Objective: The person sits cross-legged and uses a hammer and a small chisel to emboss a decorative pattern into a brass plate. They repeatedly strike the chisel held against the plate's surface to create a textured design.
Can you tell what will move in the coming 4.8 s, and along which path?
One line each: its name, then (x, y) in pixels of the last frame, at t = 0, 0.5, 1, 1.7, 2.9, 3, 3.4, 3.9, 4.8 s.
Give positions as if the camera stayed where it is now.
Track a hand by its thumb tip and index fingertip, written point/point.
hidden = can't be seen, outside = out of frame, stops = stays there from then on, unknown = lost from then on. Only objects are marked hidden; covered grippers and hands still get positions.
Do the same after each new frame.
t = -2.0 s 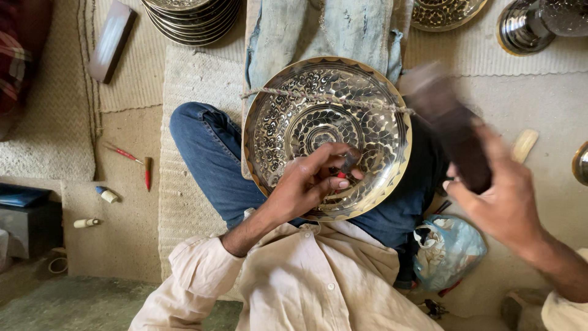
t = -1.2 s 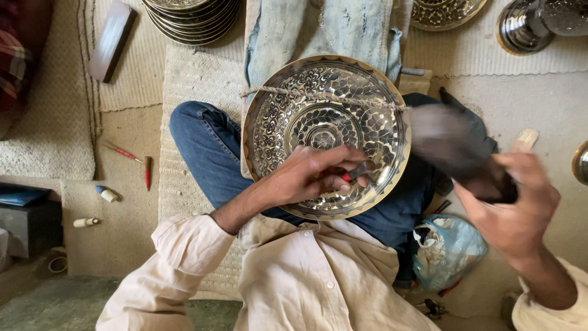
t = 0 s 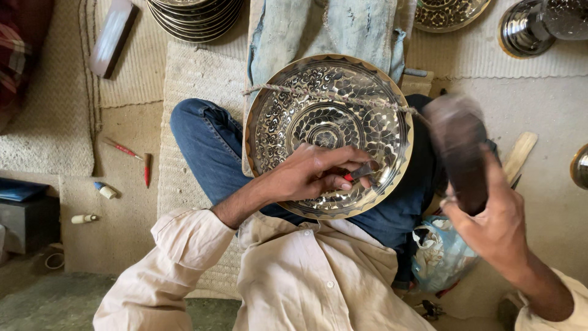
dark wooden mallet stick: (461, 152) (425, 169) (456, 154) (443, 168) (458, 183) (414, 188) (414, 186) (459, 179) (429, 187)
small chisel with red band: (357, 173) (357, 174) (357, 175) (349, 151) (363, 181) (359, 182) (359, 183) (364, 185) (361, 175)
left hand: (350, 185)/(370, 158) (350, 185)/(371, 161) (349, 185)/(372, 160) (348, 162)/(363, 134) (353, 193)/(382, 171) (353, 192)/(381, 178) (352, 194)/(375, 185) (354, 192)/(384, 175) (351, 185)/(382, 162)
right hand: (449, 199)/(478, 142) (454, 191)/(456, 151) (455, 198)/(484, 148) (429, 198)/(468, 159) (431, 225)/(456, 190) (441, 217)/(449, 184) (441, 217)/(449, 181) (445, 224)/(463, 178) (452, 208)/(467, 178)

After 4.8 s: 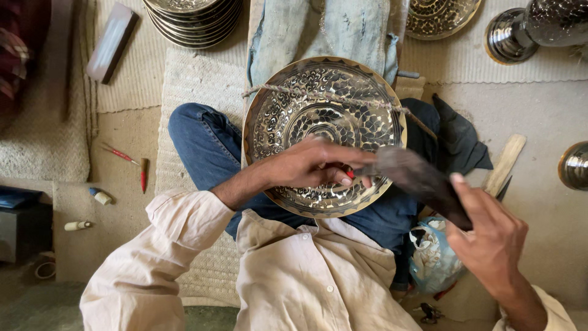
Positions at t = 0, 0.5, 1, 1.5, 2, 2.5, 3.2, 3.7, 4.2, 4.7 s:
dark wooden mallet stick: (425, 185) (427, 186) (428, 188) (480, 203) (483, 206) (431, 198) (455, 196) (436, 200) (470, 199) (441, 200)
small chisel with red band: (359, 171) (366, 206) (267, 321) (351, 169) (368, 184) (370, 186) (370, 189) stops
left hand: (349, 181)/(379, 158) (313, 206)/(353, 204) (262, 310)/(284, 304) (348, 185)/(365, 152) (361, 193)/(391, 176) (359, 198)/(389, 177) (356, 197)/(389, 181) stops
right hand: (448, 205)/(462, 174) (430, 214)/(456, 177) (422, 219)/(453, 185) (404, 213)/(445, 190) (433, 231)/(463, 218) (445, 235)/(463, 205) (445, 228)/(471, 194) (450, 225)/(467, 192) (456, 229)/(489, 191) (458, 227)/(470, 191)

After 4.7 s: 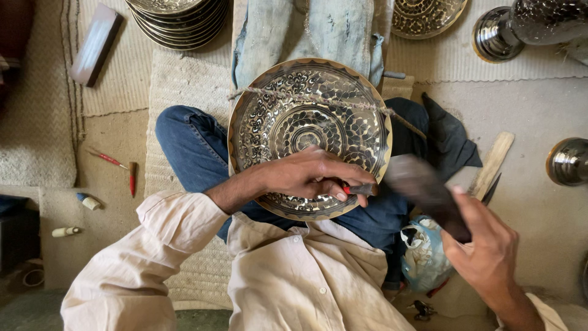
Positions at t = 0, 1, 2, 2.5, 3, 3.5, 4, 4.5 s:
dark wooden mallet stick: (429, 196) (515, 230) (454, 178) (433, 179) (438, 182) (459, 180) (423, 190) (463, 217)
small chisel with red band: (358, 189) (364, 185) (366, 180) (365, 180) (366, 181) (367, 182) (365, 181) (367, 192)
left hand: (346, 197)/(376, 182) (349, 192)/(383, 177) (355, 191)/(381, 171) (356, 191)/(384, 169) (357, 195)/(385, 173) (355, 195)/(384, 173) (355, 193)/(383, 171) (353, 192)/(388, 186)
right hand: (446, 222)/(457, 186) (450, 220)/(516, 209) (438, 216)/(455, 178) (444, 213)/(462, 176) (440, 216)/(469, 172) (441, 217)/(463, 188) (433, 224)/(450, 188) (411, 231)/(451, 213)

